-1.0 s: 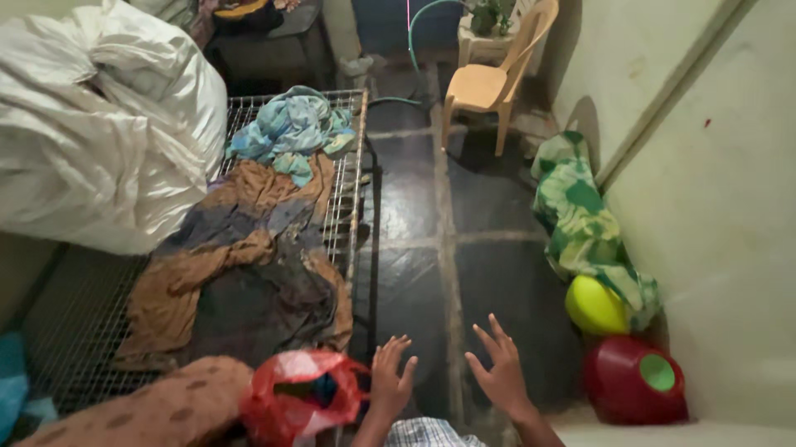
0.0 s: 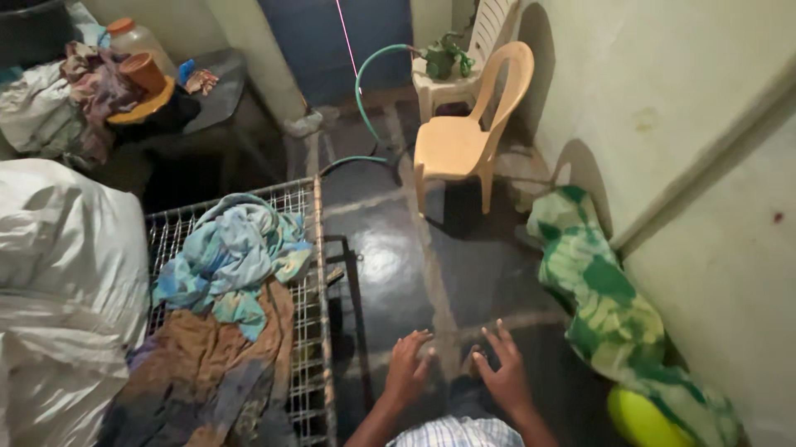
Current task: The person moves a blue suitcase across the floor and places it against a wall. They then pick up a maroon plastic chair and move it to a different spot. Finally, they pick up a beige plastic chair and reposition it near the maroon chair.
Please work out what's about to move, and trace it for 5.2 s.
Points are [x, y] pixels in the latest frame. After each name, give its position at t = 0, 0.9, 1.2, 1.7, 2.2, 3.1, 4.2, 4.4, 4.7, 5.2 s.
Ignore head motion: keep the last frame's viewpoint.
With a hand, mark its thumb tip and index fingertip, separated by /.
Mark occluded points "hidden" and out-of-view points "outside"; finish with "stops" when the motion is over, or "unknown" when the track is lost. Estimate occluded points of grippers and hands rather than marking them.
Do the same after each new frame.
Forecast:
beige-orange plastic chair: [463, 144] [463, 144] [463, 144] [464, 177] [455, 175] [440, 200] [437, 215] [444, 217] [448, 211] [440, 231]
left hand: [432, 352]/[429, 336] [426, 205]/[425, 202] [433, 173]/[433, 171] [431, 189]/[430, 188] [433, 184]/[429, 180] [387, 175]/[388, 168] [360, 203]/[381, 216] [371, 212]/[389, 222] [383, 209]/[389, 209] [387, 245]/[390, 244]
right hand: [477, 356]/[484, 331] [467, 190]/[471, 173] [471, 159]/[478, 144] [517, 146]/[537, 138] [491, 141]/[493, 136] [489, 150]/[501, 137] [475, 159]/[481, 157] [477, 158]/[471, 166] [482, 169]/[480, 180] [498, 196]/[497, 204]

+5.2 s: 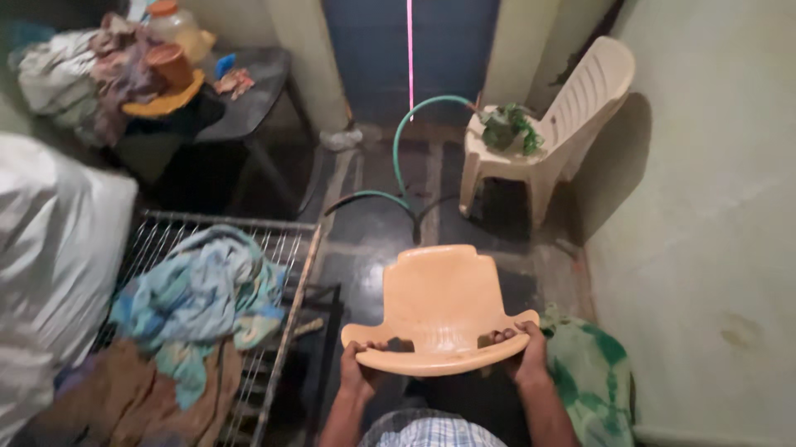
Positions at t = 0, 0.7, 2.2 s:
beige-orange plastic chair: [442, 317] [399, 429] outside
left hand: [364, 345]/[369, 345] outside outside
right hand: [520, 322]/[516, 333] [489, 427]/[482, 439] outside

